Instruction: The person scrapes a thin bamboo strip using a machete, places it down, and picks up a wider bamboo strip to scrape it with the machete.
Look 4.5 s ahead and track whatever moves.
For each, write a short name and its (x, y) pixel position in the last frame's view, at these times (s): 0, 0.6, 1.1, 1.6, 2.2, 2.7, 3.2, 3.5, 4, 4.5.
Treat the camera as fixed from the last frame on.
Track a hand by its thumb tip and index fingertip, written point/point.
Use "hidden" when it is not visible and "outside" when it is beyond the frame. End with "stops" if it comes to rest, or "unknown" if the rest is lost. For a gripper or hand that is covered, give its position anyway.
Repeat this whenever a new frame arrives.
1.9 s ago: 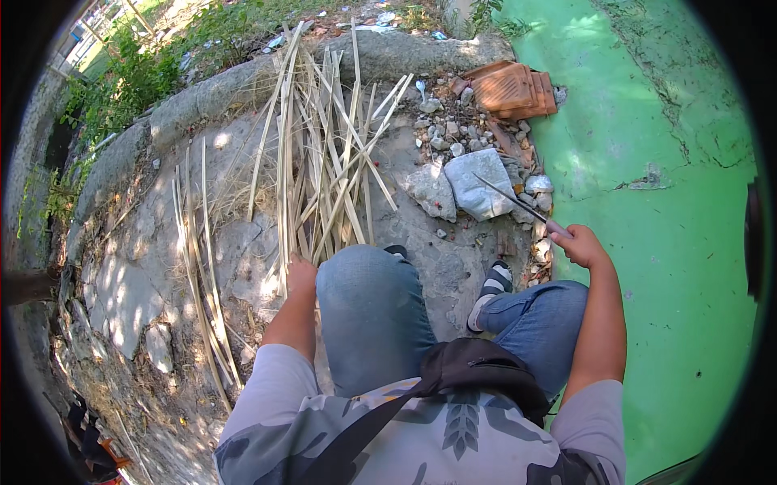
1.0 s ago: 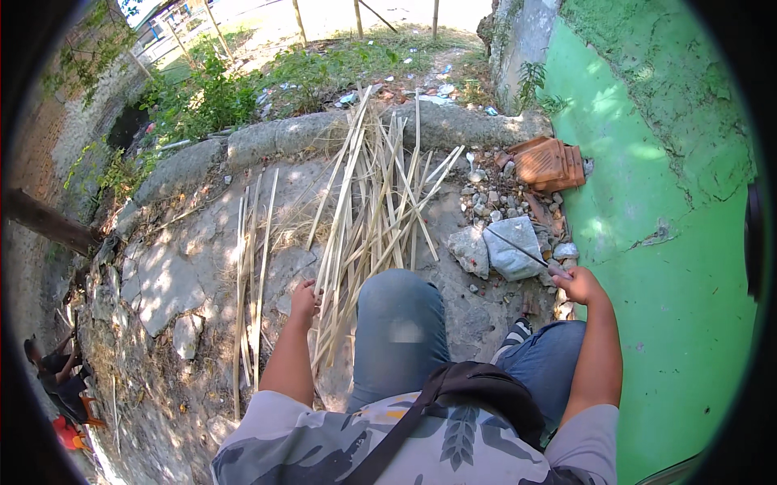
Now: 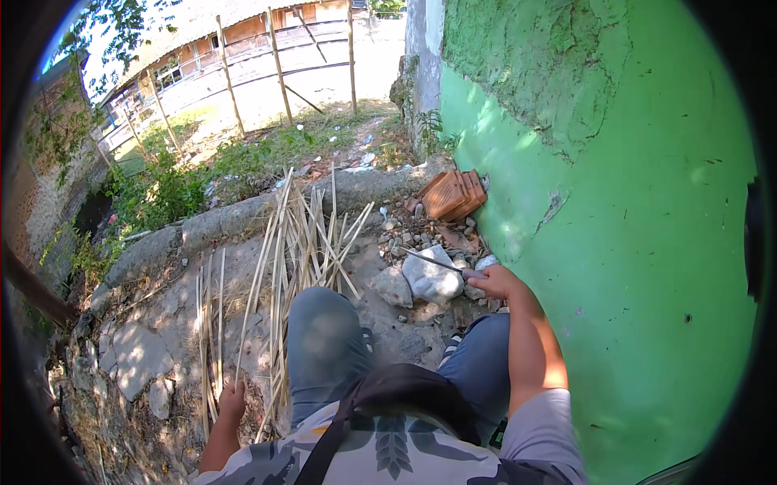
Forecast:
machete: (446, 266) (456, 255) (428, 170) (344, 255) (361, 247) (369, 234) (367, 250) (407, 210) (355, 206) (362, 206)
thin bamboo strip: (260, 267) (235, 215) (344, 157) (409, 209) (405, 214) (402, 218) (407, 214) (412, 210) (406, 235) (406, 244)
left hand: (242, 380)/(245, 393) (229, 358)/(229, 371) (306, 288)/(300, 298) (334, 303)/(319, 305) (331, 302)/(319, 304) (332, 303)/(318, 306) (330, 301)/(316, 304) (328, 303)/(314, 306) (303, 366)/(297, 371) (299, 375)/(288, 376)
right hand: (469, 282)/(485, 289) (481, 279)/(496, 283) (441, 252)/(447, 250) (408, 280)/(409, 268) (426, 272)/(426, 264) (426, 271)/(429, 265) (429, 277)/(429, 269) (446, 258)/(448, 253) (412, 277)/(418, 263) (414, 283)/(408, 272)

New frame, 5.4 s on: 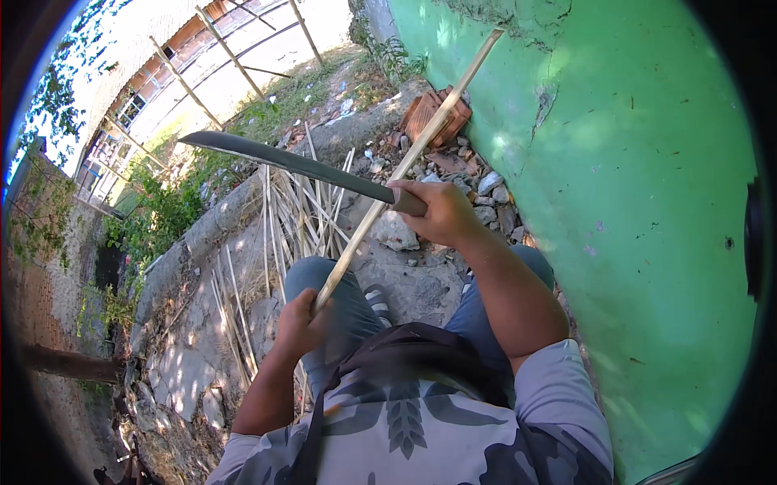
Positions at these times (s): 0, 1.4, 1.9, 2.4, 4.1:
machete: (310, 169) (317, 246) (320, 246) (319, 245) (323, 223)
thin bamboo strip: (404, 166) (370, 175) (377, 176) (368, 169) (367, 158)
right hand: (404, 212)/(394, 188) (393, 239)/(396, 233) (391, 240)/(401, 234) (392, 243)/(400, 235) (397, 239)/(400, 226)

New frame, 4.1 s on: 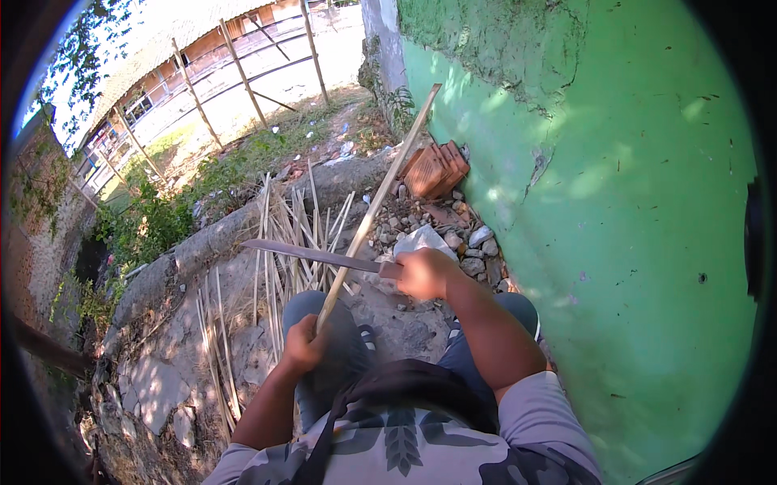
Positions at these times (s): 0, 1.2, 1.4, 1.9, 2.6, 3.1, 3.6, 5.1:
machete: (330, 258) (334, 233) (321, 252) (327, 250) (319, 272) (325, 259) (330, 244) (365, 206)
right hand: (398, 281)/(401, 269) (393, 262)/(405, 256) (379, 279)/(391, 266) (383, 270)/(398, 261) (378, 281)/(394, 269) (383, 276)/(401, 267) (392, 271)/(407, 258) (412, 252)/(420, 248)

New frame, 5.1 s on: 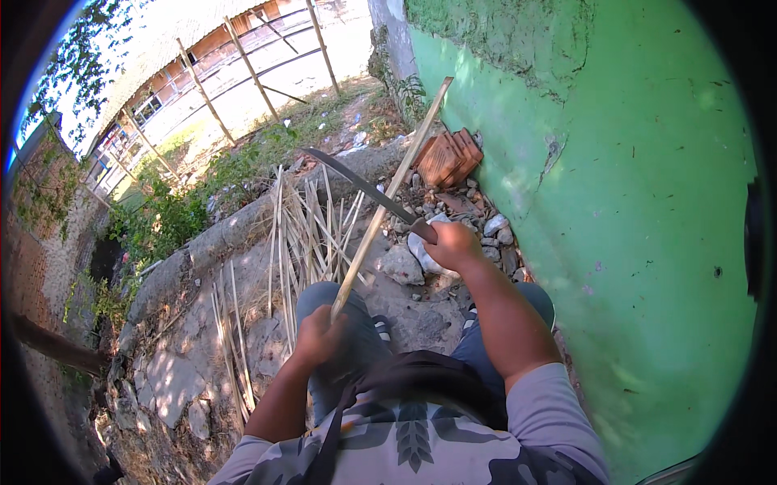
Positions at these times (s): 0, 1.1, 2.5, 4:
machete: (376, 195) (354, 217) (365, 214) (329, 254)
thin bamboo strip: (387, 196) (393, 193) (393, 193) (380, 172)
left hand: (343, 317)/(337, 318) (344, 319)/(335, 321) (330, 308)/(335, 321) (324, 309)/(330, 324)
right hand: (425, 241)/(433, 237) (423, 245)/(428, 242) (426, 244)/(432, 242) (411, 259)/(415, 250)

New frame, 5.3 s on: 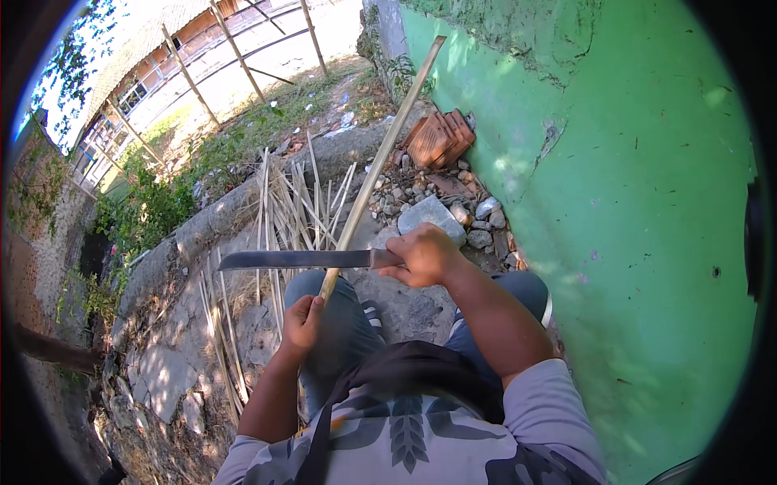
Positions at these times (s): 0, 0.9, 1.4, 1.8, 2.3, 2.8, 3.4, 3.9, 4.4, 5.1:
machete: (318, 259) (327, 245) (344, 217) (362, 187) (353, 201) (338, 231) (335, 237) (330, 259) (336, 243) (331, 273)
thin bamboo strip: (378, 164) (380, 169) (386, 180) (385, 184) (389, 187) (396, 186) (386, 183) (379, 180) (392, 184) (402, 191)
right hand: (385, 270)/(401, 252) (405, 259)/(409, 250) (414, 246)/(419, 239) (413, 235)/(422, 230) (416, 239)/(420, 231) (416, 248)/(420, 240) (413, 250)/(414, 243) (409, 260)/(410, 251) (411, 255)/(415, 247) (406, 265)/(407, 256)

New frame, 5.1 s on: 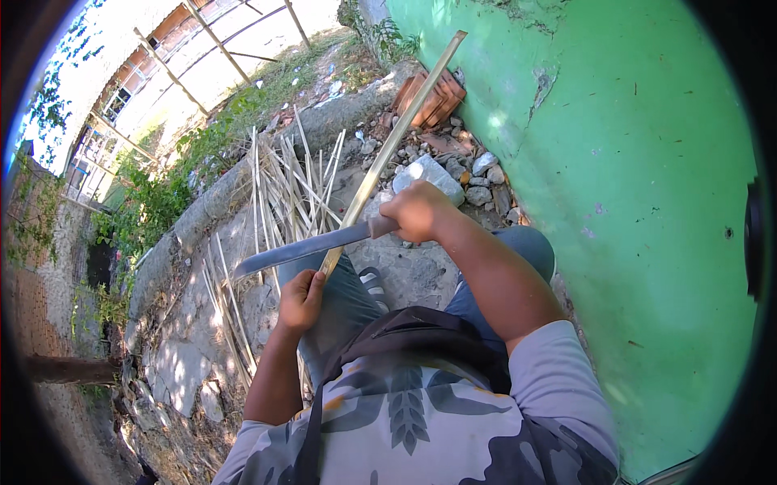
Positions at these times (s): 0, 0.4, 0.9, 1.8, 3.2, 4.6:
machete: (322, 242) (335, 179) (353, 146) (320, 236) (360, 138) (323, 208)
right hand: (399, 227)/(399, 218) (407, 206)/(414, 200) (406, 194)/(415, 188) (402, 221)/(404, 213) (414, 190)/(421, 184) (402, 217)/(407, 211)

